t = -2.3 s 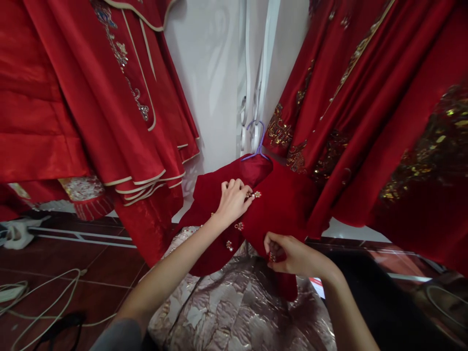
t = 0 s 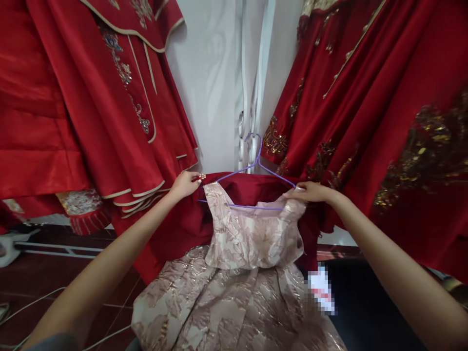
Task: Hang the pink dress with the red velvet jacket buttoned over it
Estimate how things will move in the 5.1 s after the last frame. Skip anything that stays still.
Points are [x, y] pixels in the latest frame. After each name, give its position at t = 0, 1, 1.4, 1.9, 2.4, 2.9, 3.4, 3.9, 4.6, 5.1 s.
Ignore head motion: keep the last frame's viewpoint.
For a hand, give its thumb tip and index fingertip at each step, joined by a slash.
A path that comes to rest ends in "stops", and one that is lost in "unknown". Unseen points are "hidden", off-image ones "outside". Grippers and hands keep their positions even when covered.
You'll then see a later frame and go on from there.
red velvet jacket: [245, 192] [194, 269] stops
pink brocade dress: [245, 278] [255, 277] [253, 281] [253, 299] [257, 296] [258, 303] [258, 296] [254, 286] stops
left hand: [200, 181]/[204, 179] [219, 188]/[219, 183] [203, 189]/[197, 193] [216, 215]/[208, 220] [273, 224]/[269, 225] [267, 228]/[263, 233] [269, 227]/[267, 231] [205, 192]/[205, 193] [194, 198]/[195, 199] [205, 186]/[206, 187]

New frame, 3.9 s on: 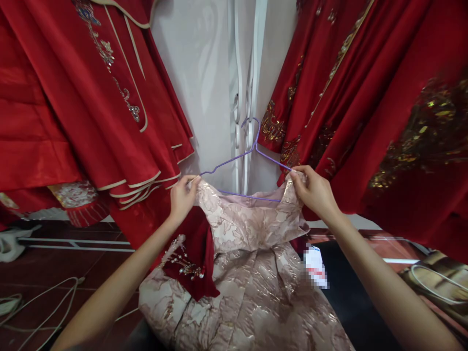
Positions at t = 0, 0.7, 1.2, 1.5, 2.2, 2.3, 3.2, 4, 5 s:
red velvet jacket: [192, 252] [192, 252] [192, 252] [192, 252] [189, 251] [191, 238] [209, 190] [237, 182] [192, 214]
left hand: [202, 181]/[202, 182] [191, 188]/[192, 189] [202, 175]/[202, 176] [219, 174]/[219, 168] [203, 226]/[195, 225] [204, 201]/[200, 202] [226, 143]/[226, 143] [211, 163]/[205, 164] [219, 173]/[222, 170]
right hand: [293, 174]/[292, 171] [295, 174]/[294, 171] [294, 172]/[293, 171] [296, 175]/[291, 171] [297, 174]/[294, 173] [294, 172]/[292, 173] [258, 169]/[261, 172] [330, 174]/[313, 171] unknown

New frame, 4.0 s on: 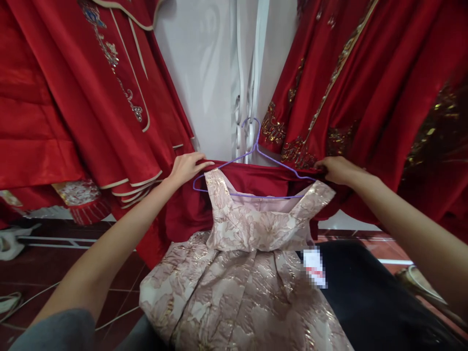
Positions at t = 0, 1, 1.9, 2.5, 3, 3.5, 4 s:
red velvet jacket: [238, 182] [193, 213] [190, 217] [191, 214] [189, 214] [198, 198] [242, 177]
pink brocade dress: [249, 268] [249, 271] [251, 268] [247, 263] [246, 261] [238, 301] [238, 301]
left hand: [212, 164]/[205, 165] [220, 173]/[222, 170] [226, 169]/[227, 173] [227, 169]/[228, 174] [221, 151]/[225, 169] [207, 137]/[224, 151] [206, 144]/[219, 150]

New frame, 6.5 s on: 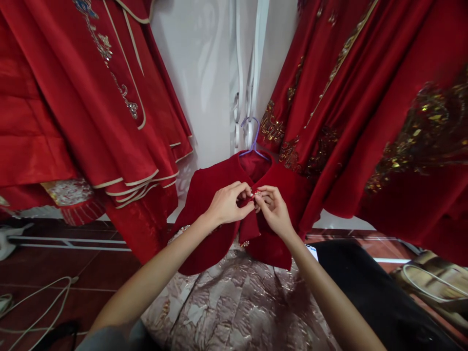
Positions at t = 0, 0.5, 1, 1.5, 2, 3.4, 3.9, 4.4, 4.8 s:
red velvet jacket: [245, 214] [247, 214] [246, 216] [245, 215] [245, 213] [242, 207] stops
left hand: [252, 203]/[251, 200] [256, 200]/[254, 199] [256, 202]/[254, 202] [254, 201]/[254, 203] [246, 200]/[247, 201] [250, 216]/[245, 218] [225, 215]/[220, 213] [232, 215]/[226, 211] [230, 215]/[229, 208]
right hand: [258, 199]/[259, 192] [262, 197]/[262, 191] [259, 201]/[260, 191] [258, 202]/[258, 195] [252, 220]/[261, 199] [249, 227]/[250, 216] [248, 220]/[248, 215] [242, 218]/[242, 216] [236, 210]/[236, 208]

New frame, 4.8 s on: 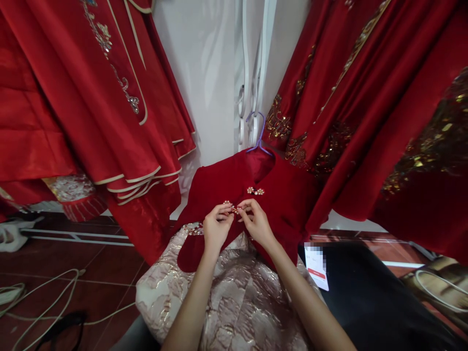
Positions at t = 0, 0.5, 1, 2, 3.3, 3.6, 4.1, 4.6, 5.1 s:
left hand: [233, 214]/[232, 206] [229, 218]/[233, 209] [232, 213]/[233, 209] [219, 249]/[223, 236] [229, 230]/[229, 231] [233, 239]/[232, 233] [229, 236]/[229, 232] [229, 240]/[228, 237] [233, 243]/[233, 244]
right hand: [240, 209]/[240, 207] [243, 210]/[242, 209] [237, 209]/[234, 208] [255, 236]/[252, 235] [236, 231]/[234, 228] [235, 234]/[231, 231] [241, 234]/[238, 230] [248, 233]/[245, 224] [243, 246]/[242, 239]

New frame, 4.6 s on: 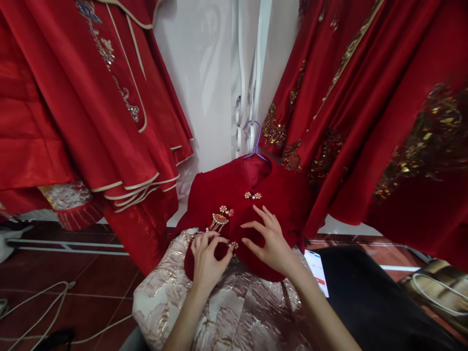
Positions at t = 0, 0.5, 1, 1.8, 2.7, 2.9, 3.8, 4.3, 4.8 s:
red velvet jacket: [246, 214] [245, 215] [246, 216] [247, 216] [249, 219] [248, 220] [247, 183] [246, 197] [245, 212]
pink brocade dress: [238, 307] [238, 307] [238, 307] [238, 307] [238, 307] [238, 307] [238, 307] [243, 292] [247, 278]
left hand: [228, 246]/[227, 243] [233, 249]/[233, 250] [226, 230]/[226, 220] [233, 211]/[236, 209] [257, 196]/[258, 198] [252, 193]/[255, 186] [202, 173]/[199, 173] unknown
right hand: [247, 239]/[244, 229] [242, 252]/[242, 245] [248, 257]/[250, 250] [246, 253]/[248, 248] [258, 257]/[256, 250] [258, 229]/[256, 225] unknown

